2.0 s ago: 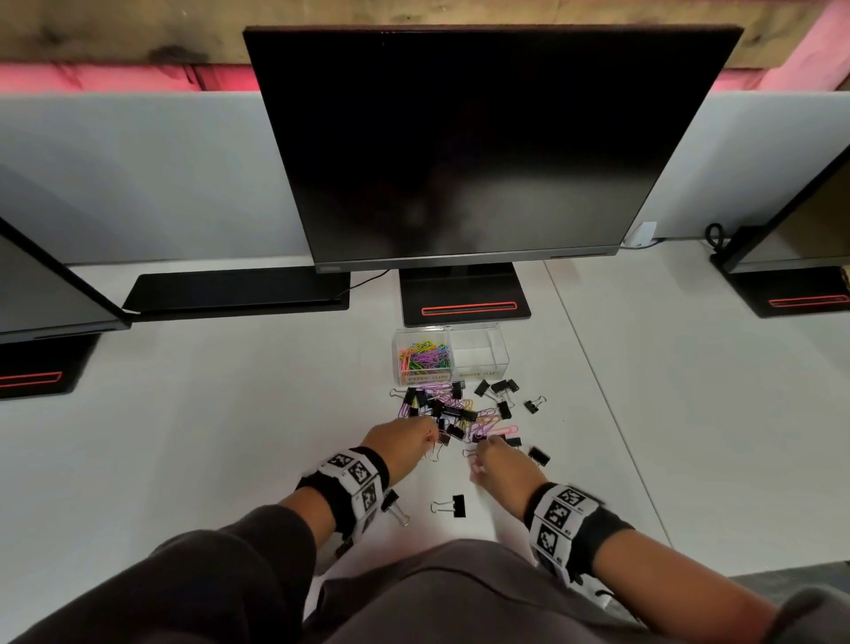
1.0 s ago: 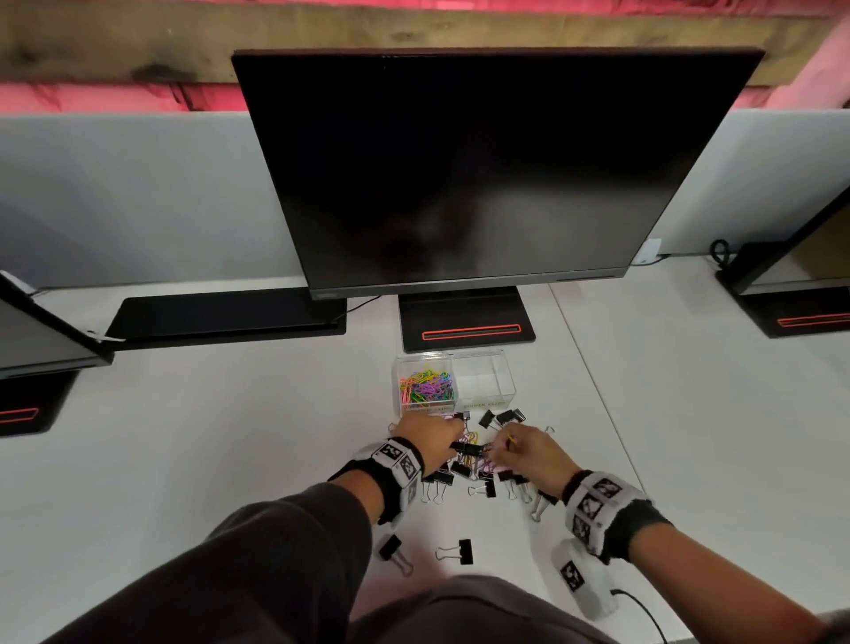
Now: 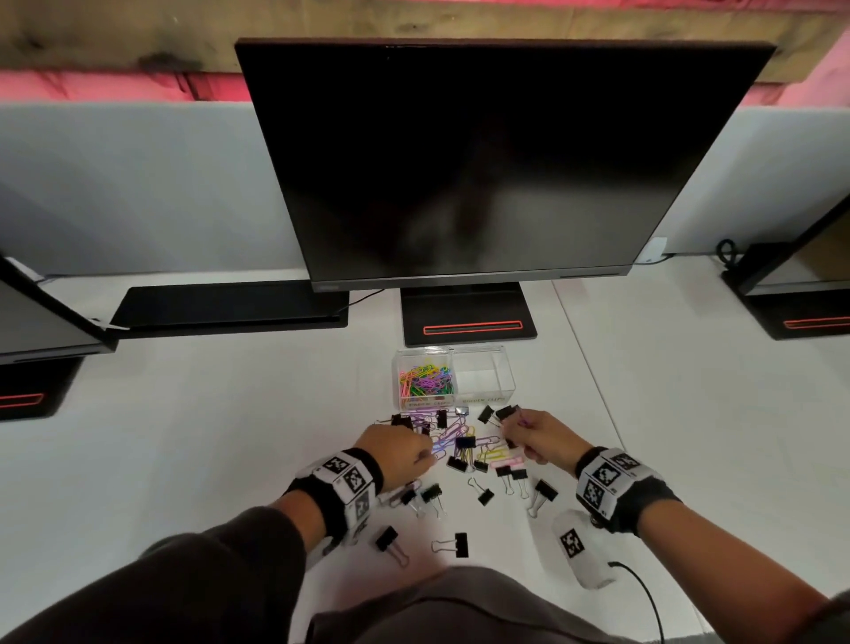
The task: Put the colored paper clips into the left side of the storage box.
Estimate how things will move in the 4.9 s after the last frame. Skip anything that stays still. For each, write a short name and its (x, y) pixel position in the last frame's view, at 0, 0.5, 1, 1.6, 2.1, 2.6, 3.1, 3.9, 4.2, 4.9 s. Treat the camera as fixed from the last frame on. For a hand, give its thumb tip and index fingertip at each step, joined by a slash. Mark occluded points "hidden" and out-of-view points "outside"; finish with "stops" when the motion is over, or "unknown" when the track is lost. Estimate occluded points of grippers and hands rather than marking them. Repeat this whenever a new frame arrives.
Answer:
left hand: (435, 453)/(421, 455) (429, 452)/(419, 434) (419, 420)/(412, 425) (380, 368)/(384, 376) (381, 383)/(395, 388) (439, 362)/(437, 356) (382, 396)/(380, 381) (386, 406)/(381, 395) (375, 414)/(375, 400) (410, 434)/(393, 411)
right hand: (501, 428)/(508, 435) (492, 445)/(488, 433) (490, 420)/(496, 422) (416, 375)/(417, 370) (493, 392)/(482, 385) (507, 408)/(498, 412) (469, 435)/(448, 416) (450, 426)/(445, 408) (444, 426)/(448, 419) (464, 409)/(464, 418)

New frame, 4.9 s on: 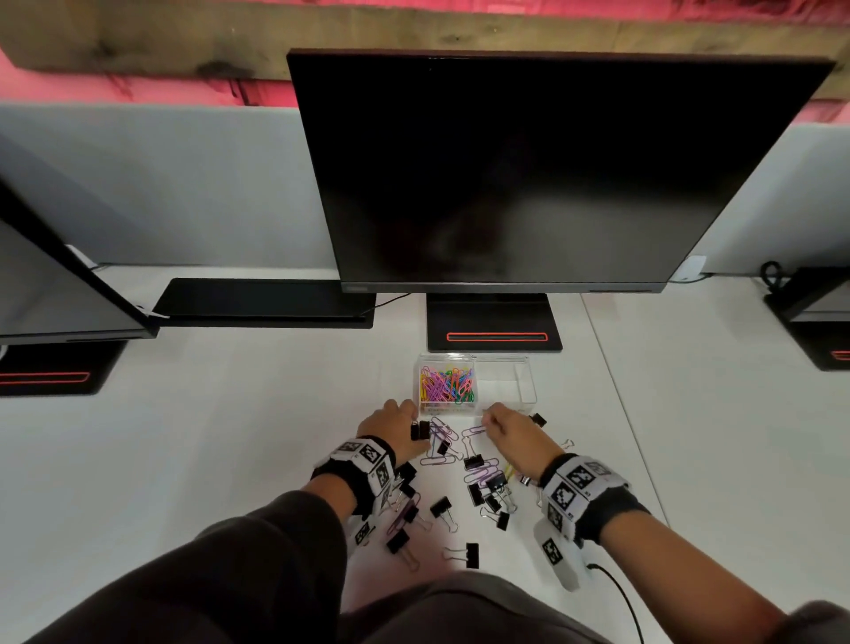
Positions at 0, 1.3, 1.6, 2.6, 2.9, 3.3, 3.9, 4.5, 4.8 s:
left hand: (428, 439)/(412, 415) (403, 433)/(409, 426) (401, 423)/(405, 428) (432, 433)/(420, 432) (392, 452)/(402, 447) (383, 478)/(380, 489) (399, 485)/(396, 490) (411, 525)/(389, 503) (414, 493)/(405, 480)
right hand: (484, 418)/(483, 427) (446, 431)/(461, 421) (471, 428)/(485, 427) (492, 467)/(486, 450) (489, 460)/(483, 450) (478, 483)/(475, 454) (481, 455)/(480, 454) (521, 467)/(547, 491) (537, 458)/(531, 483)

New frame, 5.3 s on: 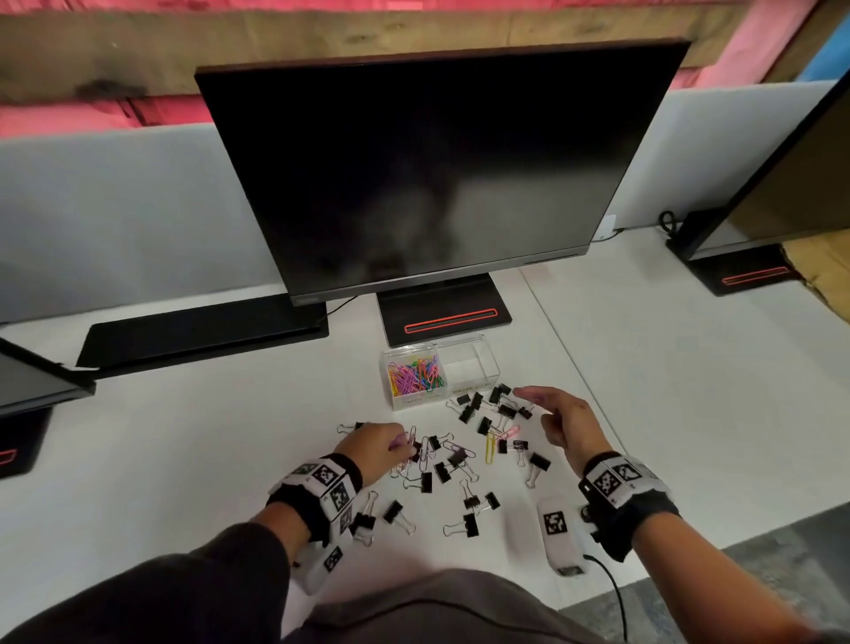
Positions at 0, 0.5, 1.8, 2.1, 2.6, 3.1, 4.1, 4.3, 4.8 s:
yellow paper clip: (490, 449) (490, 449) (490, 449) (491, 441) (491, 429) (478, 413) (475, 410) (513, 391) (495, 404)
left hand: (412, 447)/(397, 456) (366, 421)/(379, 427) (396, 416)/(411, 435) (425, 441)/(428, 430) (420, 444)/(410, 446) (368, 414)/(364, 434) (439, 438)/(434, 440) (460, 445)/(459, 428) (434, 439)/(422, 440)
right hand: (547, 403)/(520, 393) (540, 417)/(531, 420) (522, 441)/(512, 442) (483, 449)/(473, 443) (493, 434)/(498, 443) (509, 427)/(497, 416) (487, 404)/(489, 407) (517, 402)/(521, 413) (497, 402)/(499, 414)

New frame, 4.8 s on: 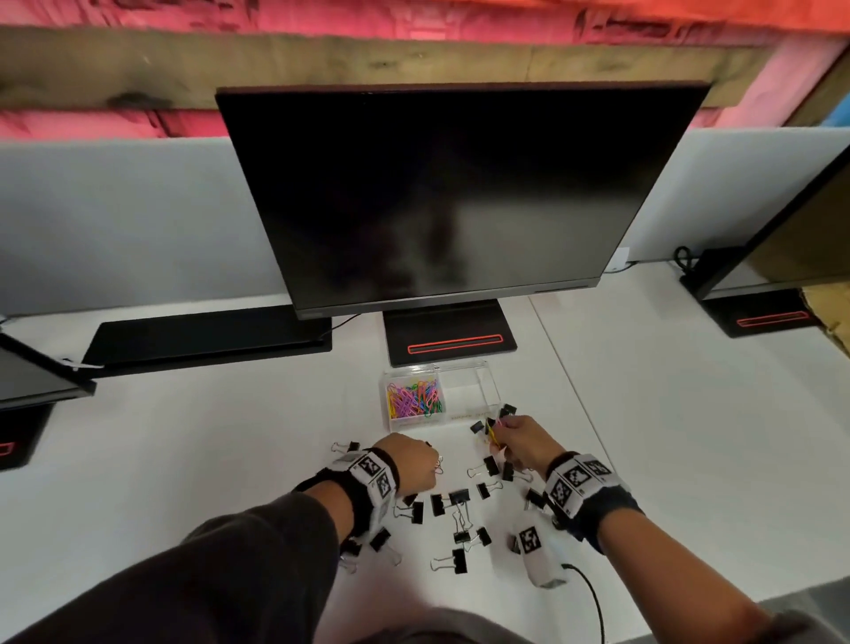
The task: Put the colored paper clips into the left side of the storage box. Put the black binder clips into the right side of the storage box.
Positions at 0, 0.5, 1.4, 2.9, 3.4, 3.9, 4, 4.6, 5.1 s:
left hand: (427, 467)/(415, 465) (324, 429)/(305, 453) (433, 359)/(436, 358) (428, 533)/(400, 445) (432, 544)/(395, 462) (458, 514)/(433, 451) (458, 508)/(438, 440) (435, 449)/(440, 428) (425, 440)/(429, 419)
right hand: (495, 433)/(497, 445) (415, 377)/(415, 390) (518, 427)/(504, 424) (493, 482)/(510, 431) (494, 464)/(503, 414) (467, 498)/(480, 442) (466, 495)/(477, 447) (459, 451)/(455, 431) (490, 433)/(488, 437)

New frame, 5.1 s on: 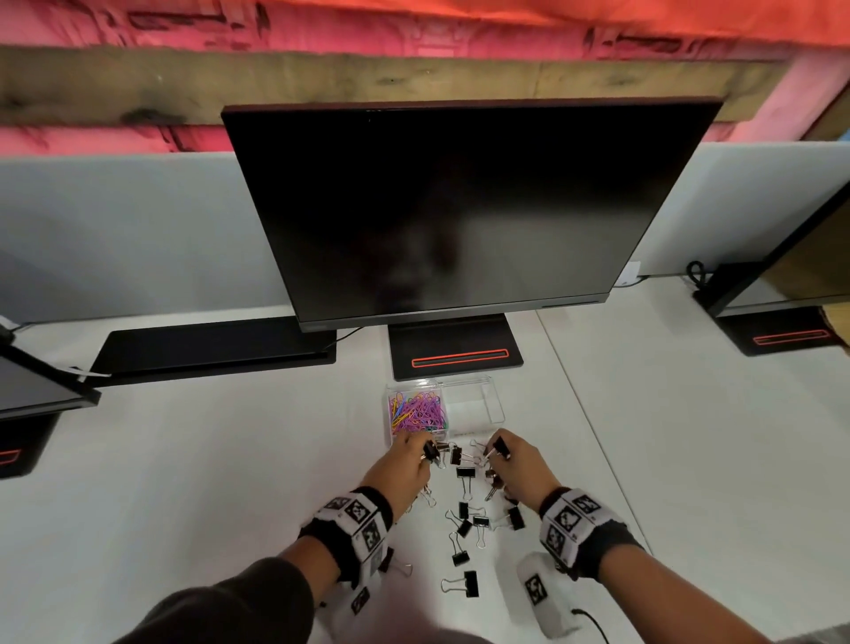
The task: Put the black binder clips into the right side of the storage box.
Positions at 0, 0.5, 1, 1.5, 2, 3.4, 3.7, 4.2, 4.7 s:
bunch of black binder clips: (432, 451) (449, 362) (478, 390) (464, 411) (464, 411) hidden hidden hidden hidden
bunch of black binder clips: (498, 450) (482, 377) (479, 414) (479, 414) (479, 414) hidden hidden hidden hidden
left hand: (426, 458)/(431, 436) (440, 371)/(443, 356) (478, 394)/(482, 380) (403, 594)/(425, 505) (444, 510)/(431, 444) (443, 471)/(433, 453) (448, 460)/(434, 460) (472, 369)/(463, 371) (468, 374)/(471, 380)
right hand: (494, 452)/(491, 457) (487, 379)/(479, 376) (539, 428)/(531, 433) (465, 618)/(486, 516) (438, 502)/(472, 438) (457, 484)/(457, 466) (495, 440)/(488, 448) (490, 362)/(487, 372) (490, 370)/(480, 373)

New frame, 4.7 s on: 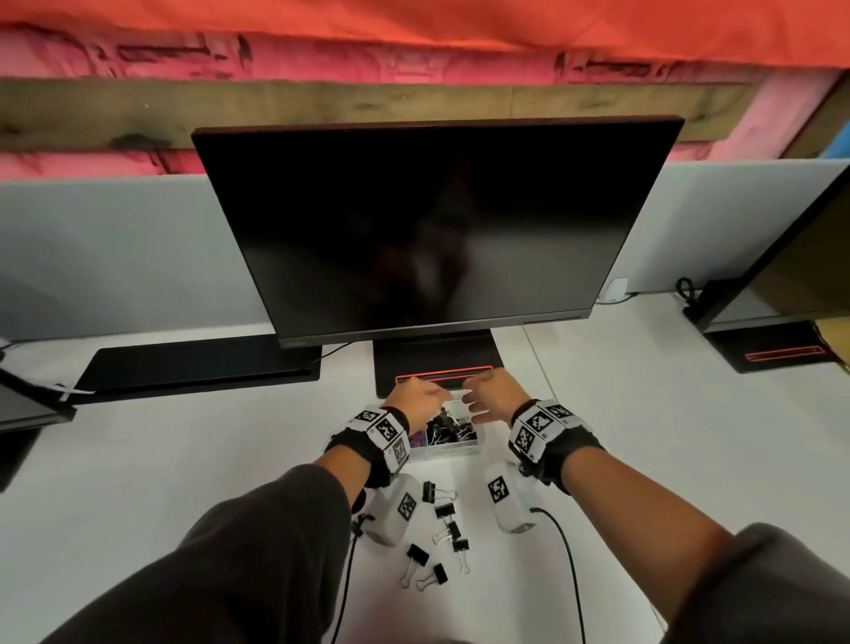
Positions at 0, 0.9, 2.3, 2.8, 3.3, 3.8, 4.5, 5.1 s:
black binder clip: hidden hidden (448, 493) (448, 493) (446, 493) (456, 493) (466, 393) hidden
left hand: (446, 390)/(450, 397) (414, 519)/(413, 485) (426, 505)/(422, 486) (388, 485)/(396, 482) (389, 487)/(373, 498) (376, 492)/(370, 482) (451, 391)/(437, 400) (438, 392)/(438, 403)
right hand: (469, 386)/(460, 390) (408, 532)/(421, 490) (432, 548)/(444, 515) (483, 479)/(475, 495) (450, 470)/(458, 499) (460, 499)/(463, 484) (473, 395)/(463, 399) (472, 390)/(469, 397)

